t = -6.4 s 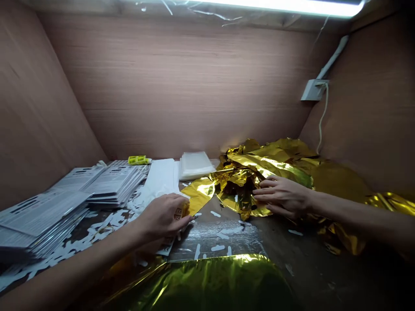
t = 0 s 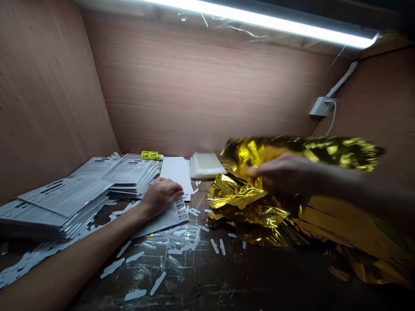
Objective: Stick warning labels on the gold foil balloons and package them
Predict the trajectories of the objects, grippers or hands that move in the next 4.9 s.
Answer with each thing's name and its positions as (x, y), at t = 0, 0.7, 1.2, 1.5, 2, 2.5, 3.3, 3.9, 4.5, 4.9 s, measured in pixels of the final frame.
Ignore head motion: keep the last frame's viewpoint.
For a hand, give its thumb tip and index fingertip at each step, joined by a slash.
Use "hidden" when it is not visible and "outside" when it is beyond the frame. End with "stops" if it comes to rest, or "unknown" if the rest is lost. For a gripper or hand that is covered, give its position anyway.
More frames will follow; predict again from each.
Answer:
white sheet of warning labels: (167, 217) (167, 217) (187, 208) (194, 199) (199, 195) (195, 204) (198, 237) (196, 236) (197, 231) (198, 239)
gold foil balloon: hidden (274, 229) (268, 237) stops
left hand: (183, 192)/(182, 193) (184, 191)/(182, 192) (196, 204)/(203, 204) (202, 217)/(209, 206) (205, 210)/(206, 197) (201, 200)/(203, 202) (205, 207)/(204, 214) (209, 216)/(204, 215) (204, 218)/(201, 224) (207, 218)/(203, 227)

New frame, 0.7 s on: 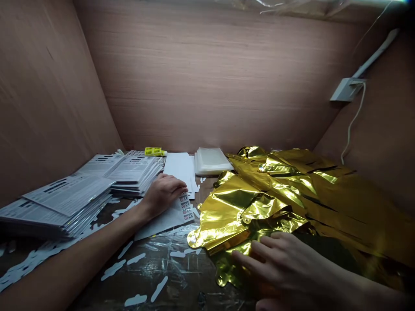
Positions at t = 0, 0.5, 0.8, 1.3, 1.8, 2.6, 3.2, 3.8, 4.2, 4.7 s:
white sheet of warning labels: (170, 215) (190, 209) (197, 198) (203, 193) (198, 204) (201, 242) (200, 239) (201, 233) (201, 242) (178, 198)
gold foil balloon: (285, 229) (279, 237) stops
small CE warning sticker: hidden hidden hidden hidden hidden (217, 209) (213, 209) (215, 214) (216, 216) (212, 220)
left hand: (187, 188)/(185, 189) (199, 204)/(207, 204) (206, 217)/(214, 206) (210, 210)/(210, 196) (204, 200)/(207, 202) (209, 208)/(208, 215) (213, 217)/(208, 215) (208, 219)/(206, 225) (212, 218)/(208, 228) (180, 179)/(179, 190)
right hand: (254, 300)/(236, 255) (218, 193)/(212, 174) (220, 194)/(218, 180) (225, 201)/(220, 187) (217, 204)/(215, 192) (222, 203)/(215, 197) (219, 209)/(216, 198) (219, 215)/(213, 198) (219, 219)/(213, 209) (214, 219)/(218, 201)

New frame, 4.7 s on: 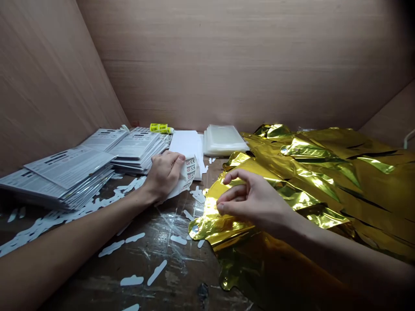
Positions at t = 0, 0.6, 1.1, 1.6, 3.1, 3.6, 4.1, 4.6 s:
white sheet of warning labels: (180, 179) (184, 186) (185, 187) (186, 187) (187, 189) (187, 191) (190, 202) (188, 198)
small CE warning sticker: (217, 206) (209, 222) (208, 225) (208, 221) (207, 229) (206, 221) hidden hidden
left hand: (182, 157)/(182, 170) (188, 163)/(185, 176) (188, 163)/(185, 176) (189, 164)/(186, 176) (190, 164)/(187, 177) (191, 166)/(189, 177) (198, 174)/(196, 181) (195, 171)/(193, 178)
right hand: (219, 206)/(226, 184) (213, 227)/(218, 206) (215, 230)/(218, 211) (214, 226)/(220, 209) (217, 230)/(203, 212) (218, 222)/(206, 224) (219, 204)/(214, 189) (263, 302)/outside

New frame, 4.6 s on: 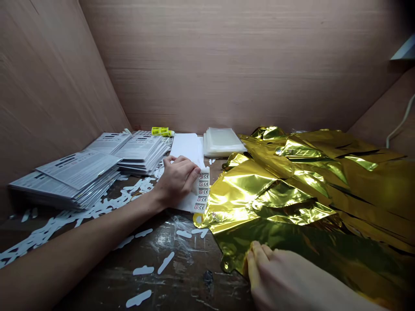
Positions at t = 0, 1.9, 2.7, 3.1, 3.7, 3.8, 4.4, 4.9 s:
white sheet of warning labels: (192, 195) (191, 191) (195, 199) (205, 200) (200, 204) (200, 204) (196, 199) (200, 220)
gold foil balloon: (289, 223) (333, 170) hidden hidden hidden hidden hidden hidden
small CE warning sticker: hidden hidden (208, 178) (213, 178) (216, 175) (216, 176) (217, 186) (217, 184)
left hand: (198, 169)/(196, 177) (195, 166)/(194, 175) (203, 172)/(201, 177) (210, 180)/(205, 184) (211, 178)/(206, 180) (211, 179)/(206, 182) (210, 189)/(211, 191) (214, 195)/(210, 195)
right hand: (262, 285)/(264, 296) (338, 146)/(342, 149) (210, 184)/(209, 170) (220, 177)/(220, 172) (227, 177)/(222, 175) (226, 178)/(221, 175) (229, 182)/(220, 190) (225, 183)/(220, 188)

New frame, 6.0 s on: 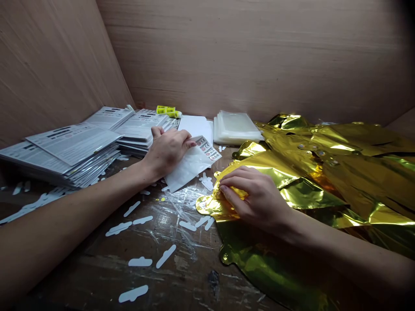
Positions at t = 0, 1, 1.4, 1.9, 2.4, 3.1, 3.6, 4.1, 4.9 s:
white sheet of warning labels: (191, 164) (190, 164) (190, 164) (191, 165) (190, 164) (190, 165) (190, 166) (191, 186) (336, 257)
gold foil balloon: (293, 216) (293, 216) (293, 216) (293, 216) (293, 216) (293, 216) (293, 216) (293, 216) (303, 233)
small CE warning sticker: (219, 187) (218, 196) (217, 197) (218, 190) (218, 194) (214, 203) (213, 203) hidden hidden
left hand: (195, 141)/(189, 144) (194, 139)/(188, 145) (194, 140)/(189, 146) (194, 140)/(189, 146) (194, 141)/(189, 146) (194, 142)/(189, 147) (195, 142)/(189, 147) (214, 162)/(200, 164) (387, 272)/(404, 269)
right hand: (224, 189)/(219, 193) (223, 199)/(220, 204) (223, 199)/(218, 204) (227, 190)/(220, 198) (224, 196)/(218, 203) (222, 207)/(218, 214) (224, 226)/(221, 228) (251, 201)/(246, 206) (288, 108)/(275, 130)

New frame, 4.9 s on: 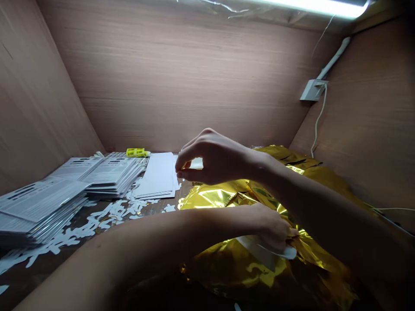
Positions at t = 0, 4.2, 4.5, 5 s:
white sheet of warning labels: (266, 249) (141, 210) (148, 226) (146, 233)
gold foil balloon: (253, 238) (278, 184) (277, 184) (253, 185)
left hand: (285, 248)/(298, 243) (156, 186)/(159, 183) (163, 199)/(164, 189) (164, 192)/(165, 193)
right hand: (181, 173)/(182, 180) (279, 160)/(273, 160) (272, 183)/(266, 178) (182, 206)/(186, 185)

